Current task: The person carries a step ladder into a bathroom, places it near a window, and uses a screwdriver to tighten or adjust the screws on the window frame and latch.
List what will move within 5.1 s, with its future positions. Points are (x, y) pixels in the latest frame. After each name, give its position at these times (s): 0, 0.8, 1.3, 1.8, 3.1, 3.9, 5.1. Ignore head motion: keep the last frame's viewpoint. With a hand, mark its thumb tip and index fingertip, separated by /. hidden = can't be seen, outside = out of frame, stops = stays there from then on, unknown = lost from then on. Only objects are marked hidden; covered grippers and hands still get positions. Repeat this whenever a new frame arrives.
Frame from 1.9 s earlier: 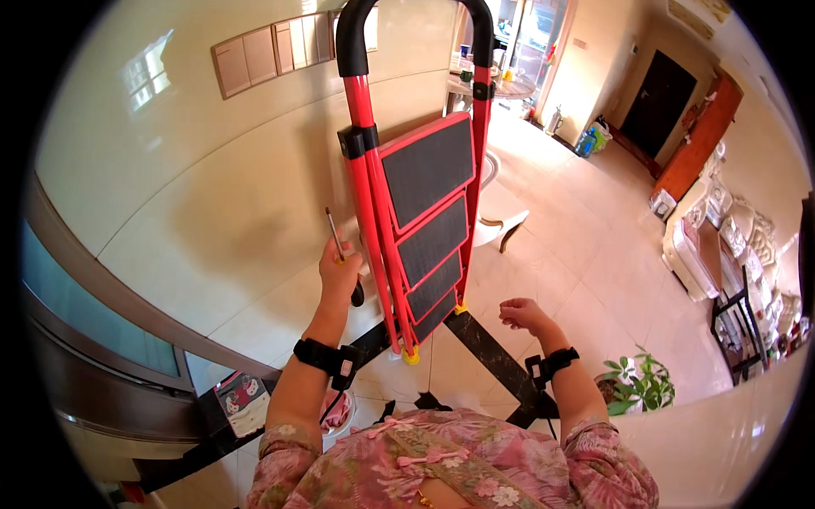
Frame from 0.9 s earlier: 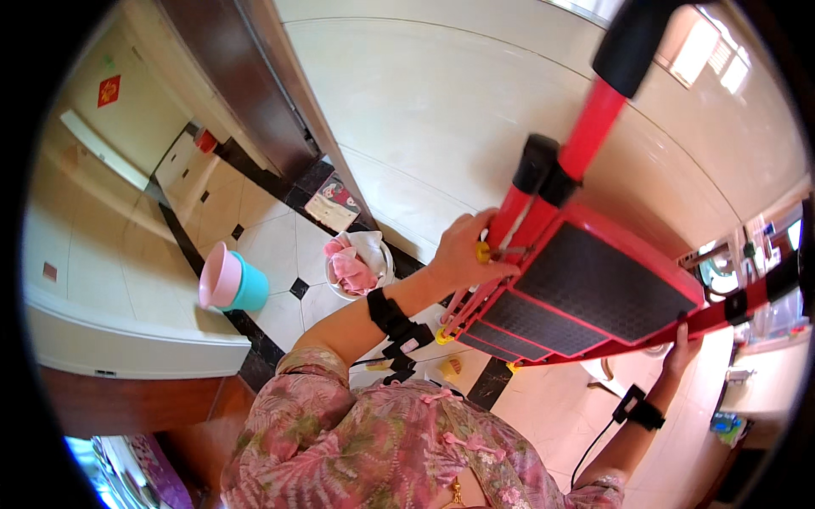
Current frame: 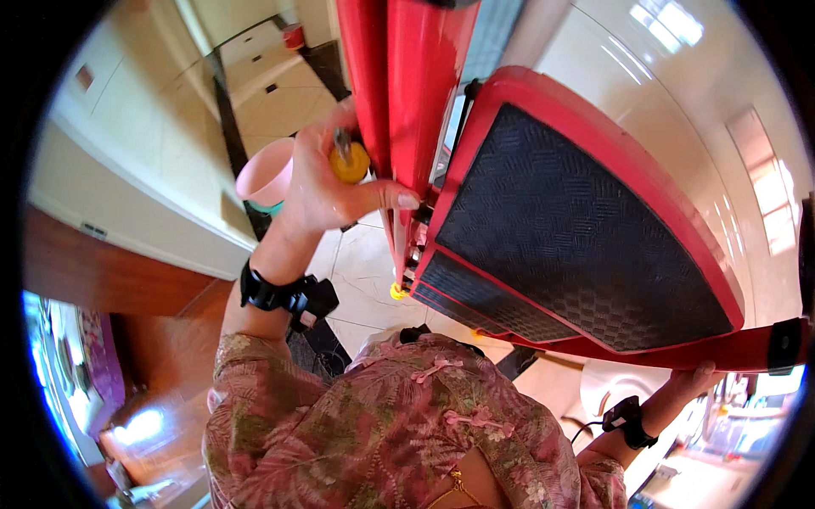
red folding step ladder: (548, 261) (400, 75) outside outside (582, 32) (636, 55) (673, 63)
black and yellow screwdriver: (348, 158) (76, 127) (198, 37) outside outside (605, 6) (649, 29)
left hand: (418, 204)/(398, 114) (124, 130)/(116, 56) (240, 40)/(220, 17) outside outside (614, 16)/(613, 12) (655, 37)/(652, 33)
right hand: (710, 370)/(732, 332) (681, 173)/(673, 134) (552, 14)/(556, 14) (585, 15)/(593, 19) (644, 63)/(660, 81) (677, 81)/(690, 98) (699, 80)/(704, 89)

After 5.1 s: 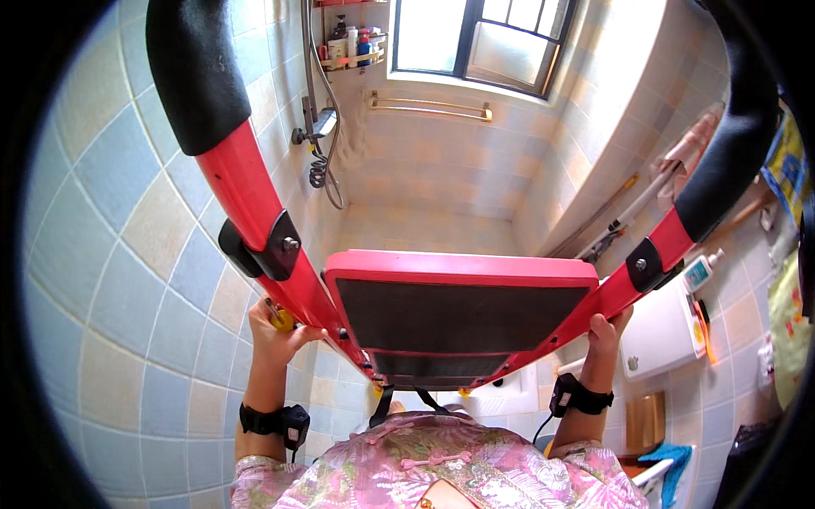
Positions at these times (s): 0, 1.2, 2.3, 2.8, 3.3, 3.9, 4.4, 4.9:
red folding step ladder: (456, 324) (386, 160) (376, 154) (395, 155) (405, 161) (442, 186) (431, 216) (445, 178)
black and yellow screwdriver: (280, 319) (309, 173) (309, 168) (320, 158) (329, 161) (373, 202) (384, 191) (380, 179)
left hand: (325, 327)/(301, 301) (332, 171)/(316, 166) (323, 164)/(313, 159) (339, 159)/(331, 144) (346, 164)/(338, 148) (377, 205)/(379, 191) (396, 182)/(399, 186) (403, 175)/(405, 179)
right hand: (595, 316)/(606, 280) (444, 116)/(442, 109) (407, 156)/(401, 160) (412, 147)/(401, 153) (420, 145)/(415, 153) (450, 170)/(453, 172) (464, 173)/(464, 182) (462, 163)/(462, 166)

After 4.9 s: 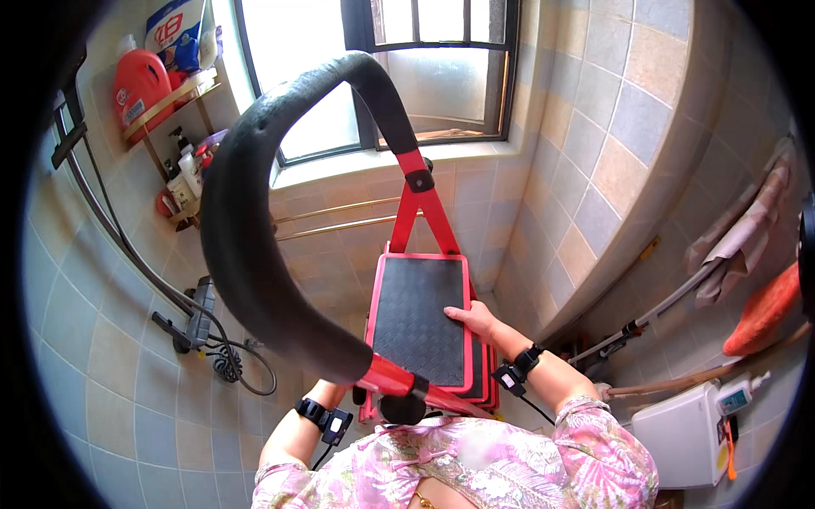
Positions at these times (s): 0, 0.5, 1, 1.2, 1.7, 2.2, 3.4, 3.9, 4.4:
red folding step ladder: (420, 321) (405, 281) (373, 271) (379, 268) (442, 297) stops
black and yellow screwdriver: (345, 361) (335, 349) hidden hidden hidden hidden (518, 370) (652, 375) (661, 388)
wooden-handled string mop: (688, 379) (688, 379) (688, 379) (688, 379) (688, 379) (688, 379) (688, 379) (688, 379) (777, 376)
left hand: (378, 355)/(380, 355) (349, 319)/(354, 318) (331, 301)/(340, 300) (316, 302)/(326, 302) (317, 356)/(318, 359) (327, 398)/(322, 399) (515, 386)/(516, 380) (647, 381)/(658, 367) (655, 401)/(656, 395)
right hand: (448, 310)/(446, 309) (428, 270)/(427, 271) (395, 257)/(400, 261) (417, 264)/(428, 260) (501, 369)/(505, 366) outside (705, 413)/(707, 408) unknown

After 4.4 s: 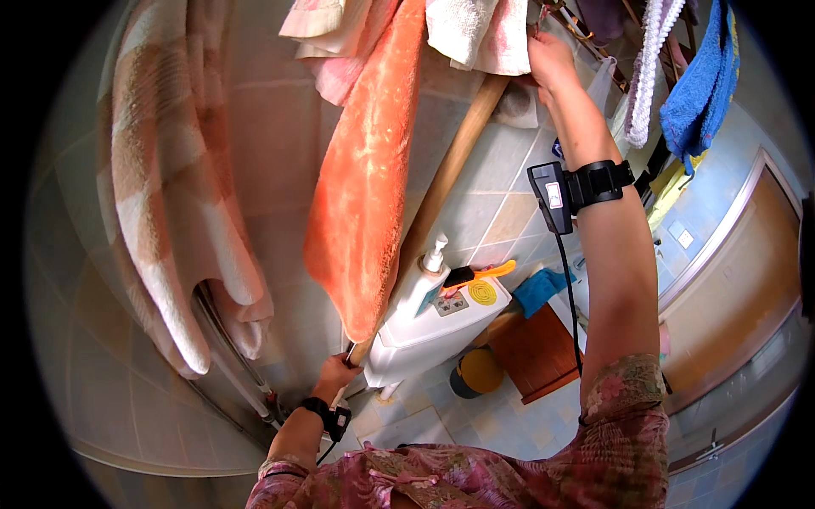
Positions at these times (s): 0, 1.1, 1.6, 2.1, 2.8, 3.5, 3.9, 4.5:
black and yellow screwdriver: (346, 356) (383, 403) (349, 447) outside outside outside outside outside
wooden-handled string mop: (439, 191) (479, 337) (508, 433) (512, 427) (469, 424) (437, 403) (430, 407) (438, 434)
left hand: (362, 371)/(353, 362) (395, 418)/(390, 409) (363, 459)/(357, 450) outside outside outside outside outside
right hand: (511, 27)/(508, 36) (449, 392)/(434, 349) (559, 414)/(549, 415) (531, 405)/(531, 407) (474, 406)/(480, 408) (444, 373)/(449, 373) (443, 385)/(447, 381) outside/(318, 502)

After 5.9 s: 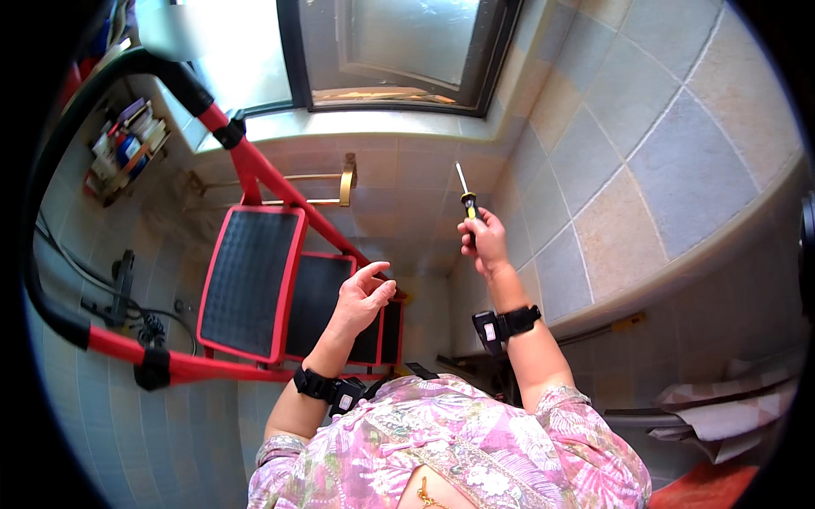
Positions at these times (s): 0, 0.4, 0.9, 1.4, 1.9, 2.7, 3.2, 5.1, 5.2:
black and yellow screwdriver: (470, 206) (483, 161) (480, 147) stops
left hand: (392, 284)/(389, 265) (408, 220)/(404, 209) (444, 188)/(440, 179) unknown
right hand: (466, 220)/(471, 211) (481, 165)/(480, 167) (480, 150)/(479, 152) (480, 151)/(480, 152) (481, 151)/(483, 150) (479, 149)/(482, 150) (478, 148)/(482, 149) (488, 141)/(483, 147) (488, 140)/(489, 144)

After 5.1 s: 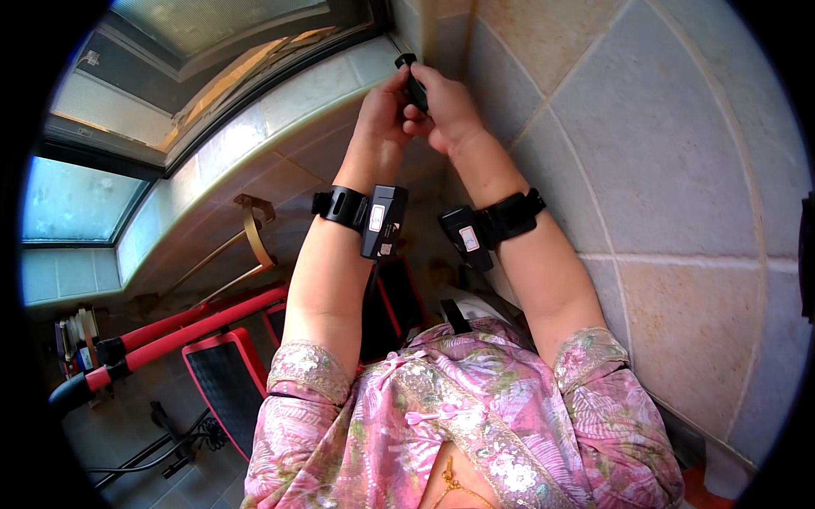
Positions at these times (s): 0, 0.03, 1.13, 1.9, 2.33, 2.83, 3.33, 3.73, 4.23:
left hand: (404, 69)/(408, 81) (405, 68)/(412, 80) (410, 65)/(423, 71) (416, 64)/(425, 76) (403, 68)/(419, 78) (410, 59)/(415, 69) (412, 67)/(411, 77) stops
right hand: (414, 72)/(410, 83) (414, 72)/(418, 75) (423, 89)/(433, 68) (428, 78)/(424, 84) (408, 87)/(417, 69) (452, 83)/(430, 91) (403, 99)/(427, 80) (418, 90)/(413, 102) (427, 92)/(423, 101)

